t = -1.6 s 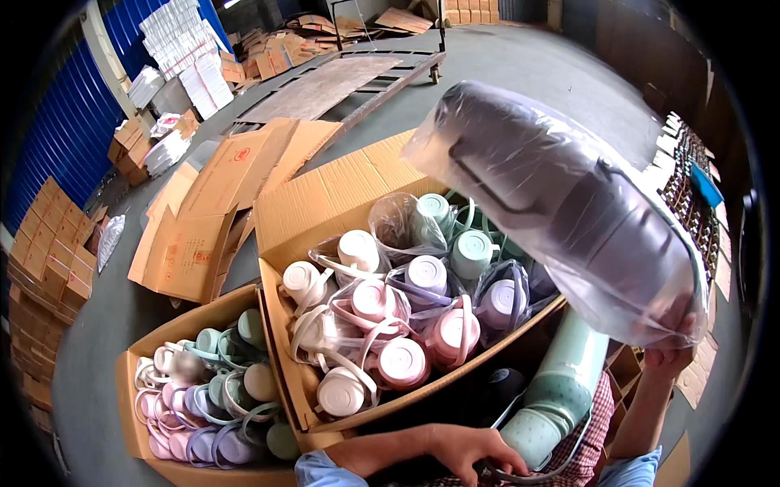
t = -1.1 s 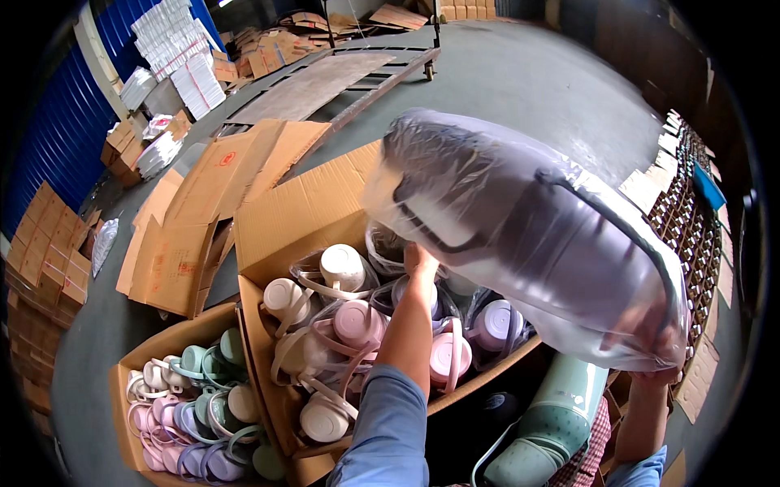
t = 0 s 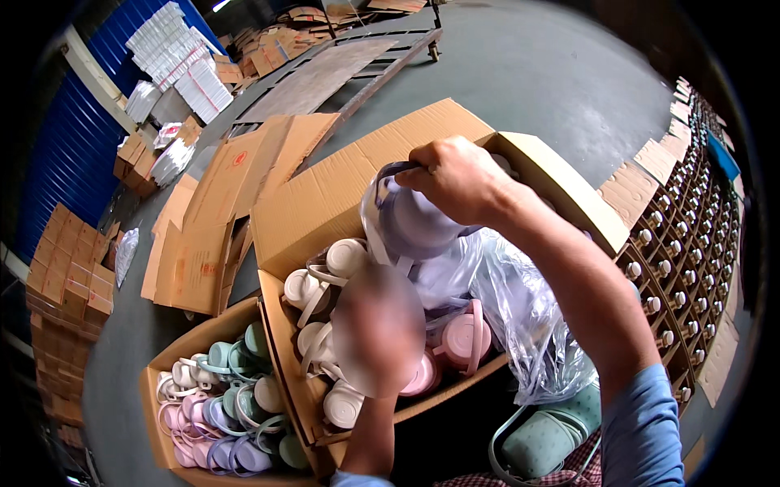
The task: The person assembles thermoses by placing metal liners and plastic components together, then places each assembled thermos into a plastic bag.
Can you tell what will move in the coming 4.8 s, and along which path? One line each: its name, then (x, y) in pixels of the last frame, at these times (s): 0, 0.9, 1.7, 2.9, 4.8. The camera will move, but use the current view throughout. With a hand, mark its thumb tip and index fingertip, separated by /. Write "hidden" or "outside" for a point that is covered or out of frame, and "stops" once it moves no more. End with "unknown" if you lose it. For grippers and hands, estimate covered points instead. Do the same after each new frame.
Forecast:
purple thermos in plastic bag: (417, 225) (385, 233) stops
green thermos shell: (561, 426) (561, 426) (649, 386) (671, 433) (689, 441)
dark green thermos base cap: hidden hidden (670, 300) (687, 375) (700, 280)
left hand: (416, 321)/(383, 293) (413, 295)/(401, 290) (457, 261)/(449, 244) (684, 333)/(699, 320) (714, 307)/(717, 312)
right hand: (408, 181)/(427, 184) (593, 242)/(595, 240) (679, 280)/(675, 277) (692, 359)/(695, 329) unknown

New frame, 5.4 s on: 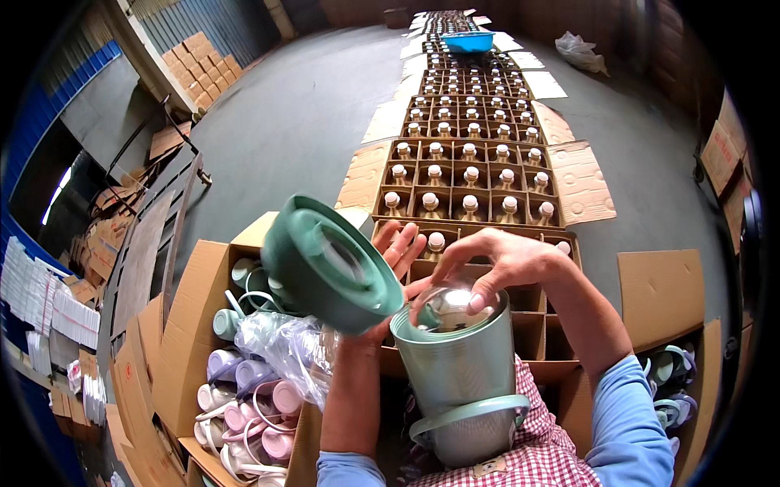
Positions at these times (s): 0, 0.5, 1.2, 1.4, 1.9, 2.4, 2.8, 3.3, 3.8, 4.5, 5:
green thermos shell: (461, 380) (461, 375) (462, 372) (462, 372) (462, 372) (476, 369) (471, 372) (462, 368) (473, 369) (475, 372) (465, 373)
dark green thermos base cap: (331, 265) (374, 247) (390, 235) (390, 233) (436, 281) (470, 288) (464, 293) (449, 296) (471, 288) (481, 286) (466, 295)
left hand: (353, 254)/(396, 227) (327, 251)/(344, 230) (350, 238)/(359, 230) (371, 238)/(369, 227) (421, 313)/(415, 272) (473, 316)/(470, 278) (463, 329)/(458, 290) (416, 313)/(425, 300) (468, 305)/(459, 278) (493, 308)/(469, 288) (455, 316)/(455, 296)
right hand: (471, 316)/(438, 278) (494, 312)/(433, 291) (413, 248)/(422, 203) (402, 259)/(410, 200) (481, 206)/(442, 223) (479, 247)/(465, 268) (485, 251)/(471, 273) (526, 240)/(448, 256) (531, 214)/(451, 216) (527, 218)/(446, 218) (530, 240)/(441, 248)

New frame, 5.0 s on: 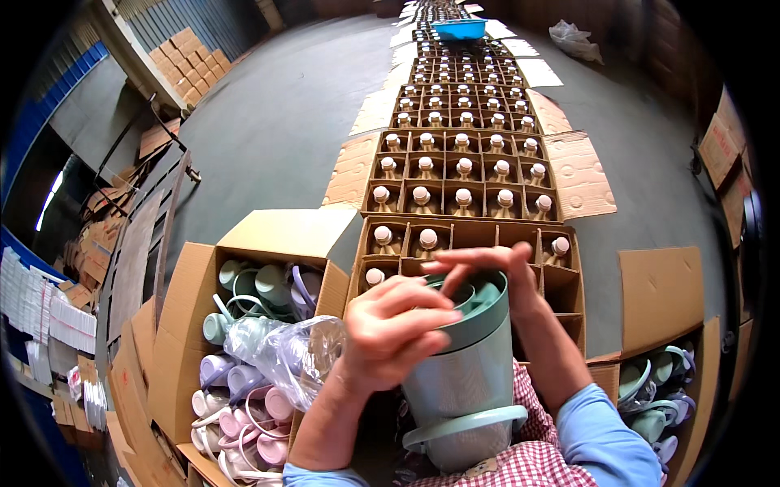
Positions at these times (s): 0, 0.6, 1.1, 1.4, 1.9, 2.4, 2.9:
green thermos shell: (461, 387) (472, 382) (462, 381) (462, 381) (462, 381) (427, 381) (471, 411)
dark green thermos base cap: (463, 304) (487, 283) (448, 305) (455, 297) (455, 297) (407, 309) (472, 311)
clear plastic bag: (290, 353) (290, 353) (290, 353) (305, 352) (293, 339) (371, 310) (456, 337)
left hand: (450, 337)/(451, 312) (491, 309)/(490, 290) (360, 307)/(367, 285) (338, 375)/(288, 349) (331, 346)/(303, 323) (365, 315)/(356, 299) (395, 343)/(412, 334)
right hand: (534, 249)/(436, 253) (499, 209)/(444, 220) (479, 246)/(464, 262) (489, 226)/(468, 224) (354, 313)/(349, 305) (413, 472)/(420, 463) (516, 448)/(524, 440)

